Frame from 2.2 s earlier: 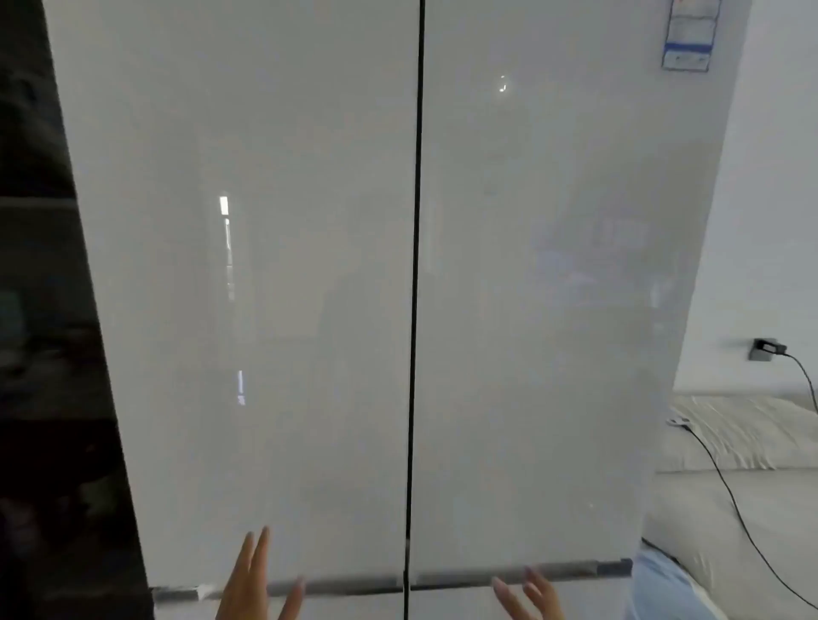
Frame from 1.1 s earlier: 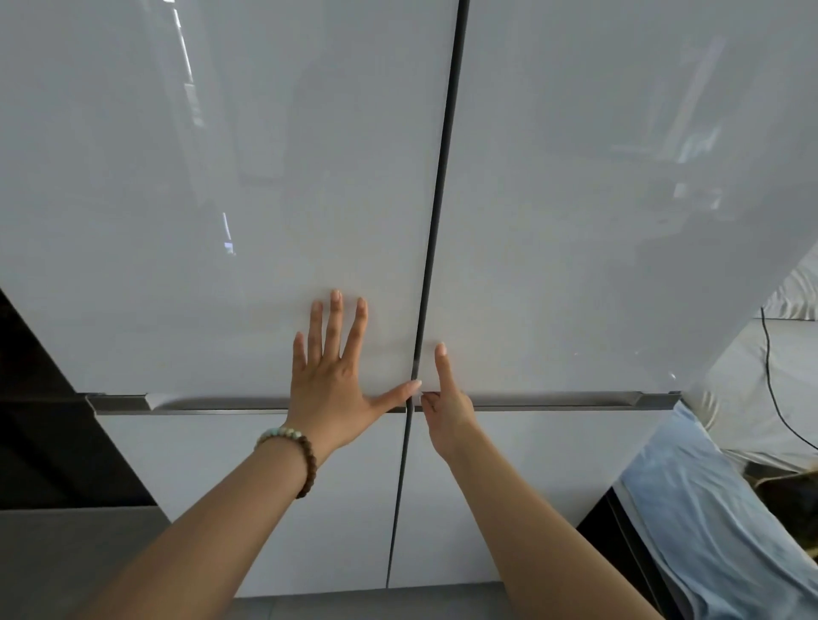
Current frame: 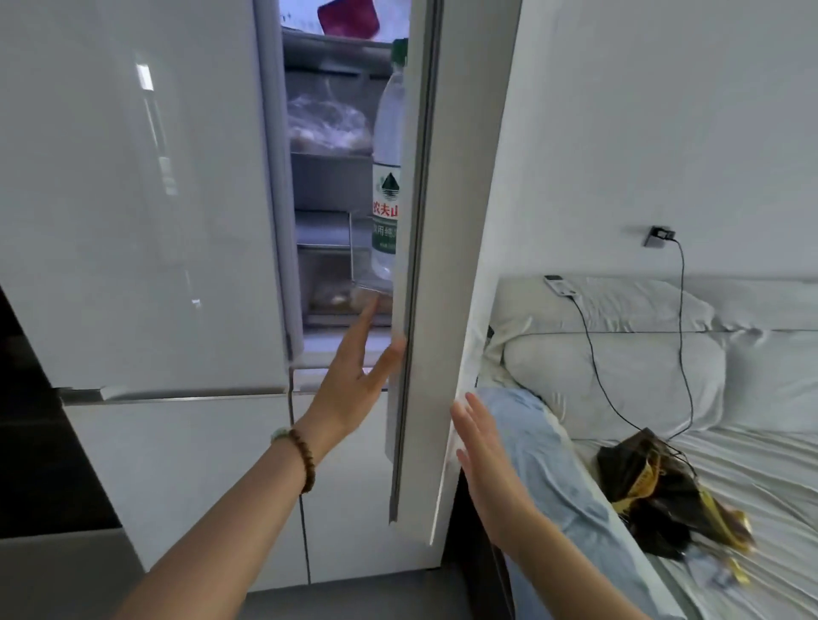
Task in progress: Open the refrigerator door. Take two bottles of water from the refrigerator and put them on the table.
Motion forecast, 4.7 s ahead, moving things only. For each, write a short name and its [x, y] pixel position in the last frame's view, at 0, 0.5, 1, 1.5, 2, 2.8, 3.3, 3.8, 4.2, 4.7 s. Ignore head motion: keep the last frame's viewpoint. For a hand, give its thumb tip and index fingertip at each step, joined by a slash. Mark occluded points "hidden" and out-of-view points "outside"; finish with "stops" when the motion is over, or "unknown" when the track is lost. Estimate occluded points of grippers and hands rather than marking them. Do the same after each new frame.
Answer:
white fridge door with blue sticker: [450, 243] [607, 214] [613, 208] [491, 350] [491, 350] [491, 350] [491, 350] hidden hidden hidden
plain white fridge door: [141, 198] [141, 198] [141, 198] [141, 198] [141, 198] [113, 262] [52, 253] outside outside outside
left hand: [404, 336]/[381, 294] [593, 337]/[574, 273] [674, 342]/[651, 268] [378, 353]/[359, 340] [190, 361]/[193, 384] [223, 354]/[233, 361] [134, 418]/[112, 439] outside outside outside
right hand: [449, 409]/[461, 386] [636, 382]/[686, 365] [715, 371]/[774, 353] [445, 385]/[467, 346] [257, 364]/[269, 369] [261, 354]/[251, 364] [225, 405]/[252, 402] outside outside outside

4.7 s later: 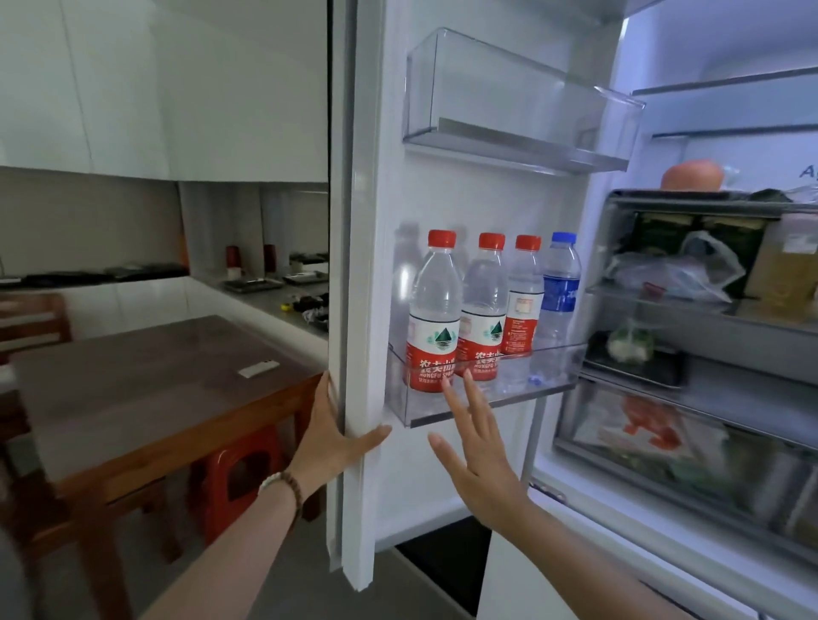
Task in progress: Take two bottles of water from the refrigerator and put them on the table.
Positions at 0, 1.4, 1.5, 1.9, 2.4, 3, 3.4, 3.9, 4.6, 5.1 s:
plain white fridge door: [467, 230] [461, 197] stops
small red-capped water bottle: [435, 313] [468, 285] [483, 256] [379, 180] outside outside [17, 329] [49, 356] [66, 367] [65, 368]
small red-capped water bottle: [483, 311] [488, 296] [499, 269] [466, 192] outside [33, 311] [68, 331] [88, 351] [93, 362] [89, 360]
left hand: [398, 431]/[343, 365] [474, 218]/[462, 219] [485, 178]/[476, 177] [350, 16]/[363, 70] outside outside [27, 299]/[30, 298] [61, 334]/[55, 342] [75, 356]/[70, 355] [74, 357]/[68, 359]
right hand: [431, 434]/[448, 376] [496, 230]/[495, 208] [513, 196]/[513, 174] [518, 28]/[502, 10] outside [8, 258]/[15, 247] [55, 302]/[65, 295] [84, 340]/[92, 331] [86, 354]/[95, 347] [82, 353]/[89, 349]

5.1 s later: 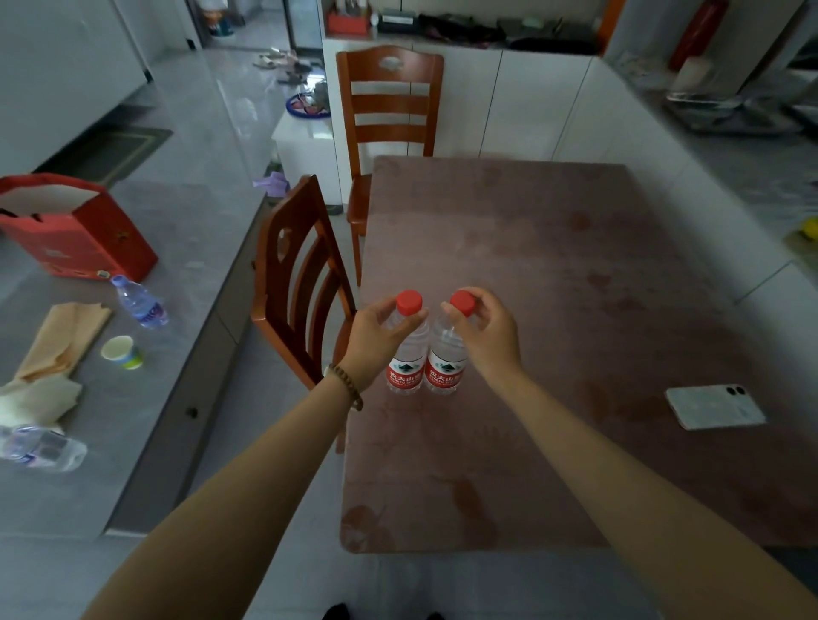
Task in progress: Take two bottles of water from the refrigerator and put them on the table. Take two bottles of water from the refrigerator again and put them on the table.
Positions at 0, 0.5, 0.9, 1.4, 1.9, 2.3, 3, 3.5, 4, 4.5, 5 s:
left hand: [426, 313]/[417, 299] [432, 276]/[427, 265] [640, 430]/[634, 393] unknown
right hand: [442, 305]/[454, 294] [485, 324]/[499, 302] outside unknown

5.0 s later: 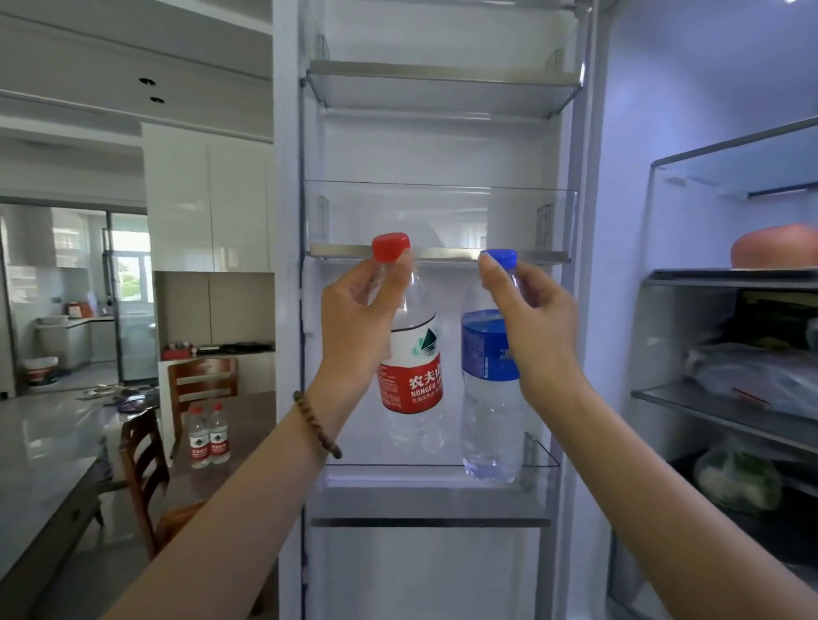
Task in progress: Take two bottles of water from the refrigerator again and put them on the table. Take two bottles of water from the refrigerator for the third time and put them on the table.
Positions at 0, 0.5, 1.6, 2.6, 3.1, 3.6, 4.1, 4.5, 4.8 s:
tall red-capped water bottle: [408, 345] [60, 381] [130, 411] [190, 427] [193, 428] [192, 427] [189, 418] hidden hidden
blue-capped water bottle: [492, 364] [145, 402] [175, 409] [206, 420] [209, 421] [207, 420] [208, 412] hidden hidden
left hand: [409, 253]/[415, 260] [57, 265]/[97, 288] [144, 385]/[146, 388] [199, 417]/[199, 418] [203, 418]/[202, 418] [200, 416]/[199, 418] [253, 396]/[258, 393] [291, 400]/[301, 399] [253, 406]/[264, 405]
right hand: [487, 257]/[483, 262] [161, 283]/[164, 298] [177, 382]/[186, 382] [211, 413]/[220, 411] [213, 415]/[221, 413] [211, 415]/[219, 414] [268, 400]/[284, 395] [286, 416]/[315, 409] [227, 428]/[260, 415]

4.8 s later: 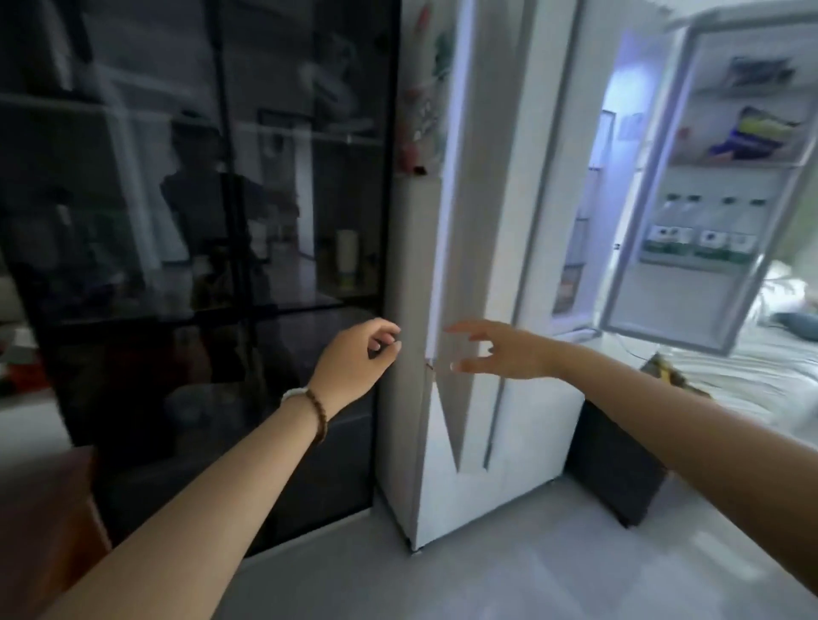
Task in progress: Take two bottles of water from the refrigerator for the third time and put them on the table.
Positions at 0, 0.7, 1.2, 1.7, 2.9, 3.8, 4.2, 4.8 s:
green-capped water bottle: [662, 228] [662, 228] [662, 228] [662, 228] [661, 229] [635, 222] [654, 248] [768, 414]
green-capped water bottle: [684, 230] [684, 230] [684, 230] [684, 230] [687, 227] [675, 213] [655, 234] [607, 356]
left hand: [399, 341]/[401, 331] [657, 338]/[630, 313] [663, 266]/[640, 252] [669, 234]/[649, 224] [677, 198]/[680, 199] [655, 185]/[649, 190] [669, 194]/[654, 198] [786, 259]/[701, 298]
right hand: [449, 365]/[443, 326] [769, 352]/[756, 324] [726, 268]/[732, 253] [706, 232]/[709, 221] [691, 197]/[688, 199] [679, 181]/[670, 184] [673, 188]/[659, 193] [654, 247]/[646, 256]

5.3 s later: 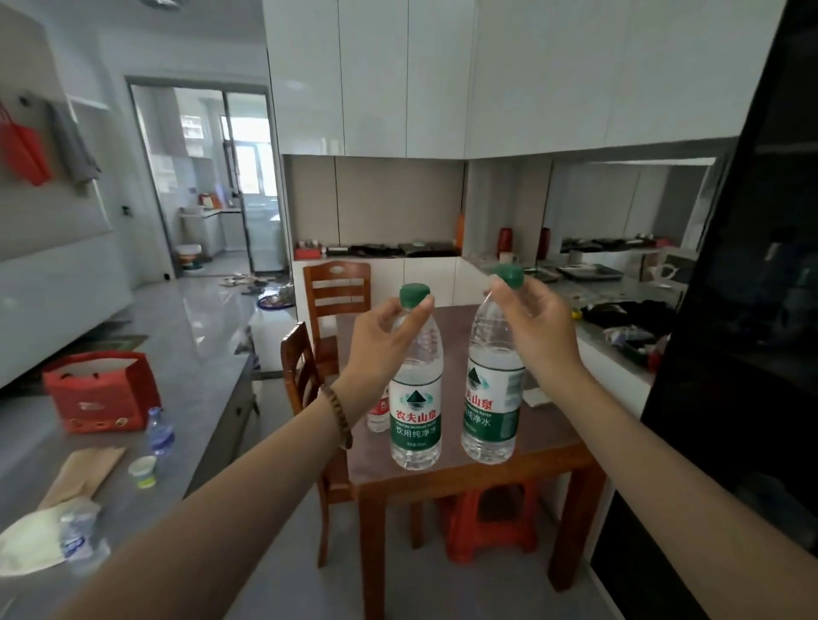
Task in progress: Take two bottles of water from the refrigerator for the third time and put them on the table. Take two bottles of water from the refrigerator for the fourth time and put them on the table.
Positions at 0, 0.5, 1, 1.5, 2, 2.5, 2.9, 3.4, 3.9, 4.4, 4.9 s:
green-capped water bottle: [415, 378] [422, 319] [428, 324] [428, 340] [424, 352] [422, 351] [423, 350] [422, 350] [422, 350] [415, 364] hidden
green-capped water bottle: [495, 367] [462, 327] [455, 328] [449, 343] [442, 354] [440, 356] [441, 357] [441, 356] [440, 360] [433, 370] [433, 370]
left hand: [432, 300]/[435, 298] [443, 294]/[443, 290] [441, 312]/[437, 312] [432, 334]/[428, 332] [426, 350]/[421, 345] [423, 350]/[419, 345] [425, 351]/[421, 347] [424, 351]/[420, 348] [424, 352]/[420, 345] [462, 341]/[458, 331] [560, 412]/[577, 399]
right hand: [494, 277]/[488, 275] [464, 291]/[467, 289] [451, 308]/[455, 305] [441, 330]/[444, 326] [434, 341]/[437, 338] [433, 344]/[436, 341] [433, 346]/[437, 342] [435, 345]/[439, 340] [434, 350]/[440, 343] [511, 377]/[529, 370] [661, 491]/[723, 475]

